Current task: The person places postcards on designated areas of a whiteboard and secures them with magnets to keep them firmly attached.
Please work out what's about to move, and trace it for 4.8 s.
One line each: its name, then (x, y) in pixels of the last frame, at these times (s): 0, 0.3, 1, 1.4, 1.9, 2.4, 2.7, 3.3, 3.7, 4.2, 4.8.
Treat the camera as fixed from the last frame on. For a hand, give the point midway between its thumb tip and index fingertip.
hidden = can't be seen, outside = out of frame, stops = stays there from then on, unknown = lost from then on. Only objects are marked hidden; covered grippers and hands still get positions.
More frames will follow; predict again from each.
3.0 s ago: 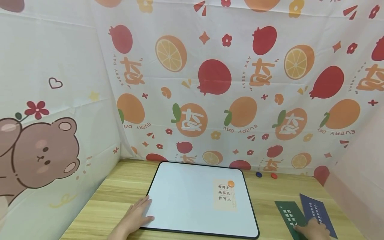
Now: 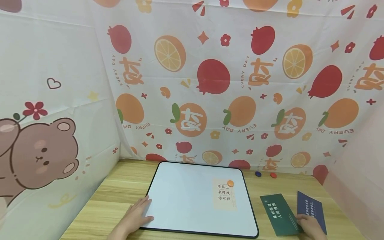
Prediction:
green postcard: hidden (278, 211) (270, 198) (263, 194) (255, 192) (247, 191) (242, 190) (235, 190) (231, 188) (227, 186) (220, 185)

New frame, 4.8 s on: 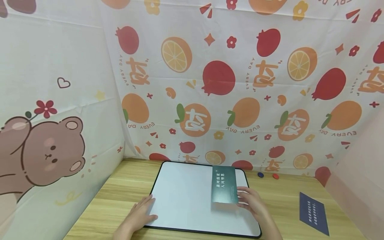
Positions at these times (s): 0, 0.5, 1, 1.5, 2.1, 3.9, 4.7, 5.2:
green postcard: (224, 185) (218, 185) (211, 187) (207, 187) (202, 189) stops
right hand: (228, 192) (221, 193) (213, 193) (208, 193) (203, 194) stops

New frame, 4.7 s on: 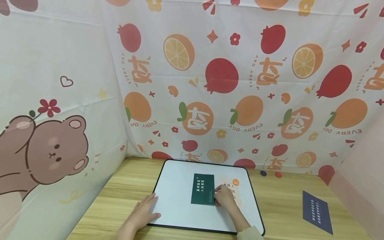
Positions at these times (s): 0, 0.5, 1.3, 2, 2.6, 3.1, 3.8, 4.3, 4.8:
right hand: (205, 195) (205, 194) (216, 184) (245, 174) (256, 177) (254, 177) (255, 180) (256, 181) (254, 179)

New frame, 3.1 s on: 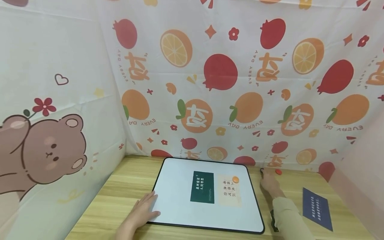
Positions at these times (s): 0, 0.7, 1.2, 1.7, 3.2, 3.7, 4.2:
blue round magnet: (262, 171) (264, 175) (265, 175) (263, 174) (256, 173) (251, 172) (246, 170)
right hand: (253, 174) (255, 178) (256, 178) (253, 176) (245, 174) (241, 174) (235, 172)

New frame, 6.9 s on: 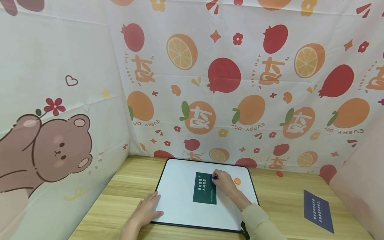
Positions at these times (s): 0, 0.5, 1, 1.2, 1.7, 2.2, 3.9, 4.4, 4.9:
right hand: (203, 179) (202, 181) (202, 182) (202, 182) (204, 181) (216, 177) (262, 182) (275, 188) (292, 196)

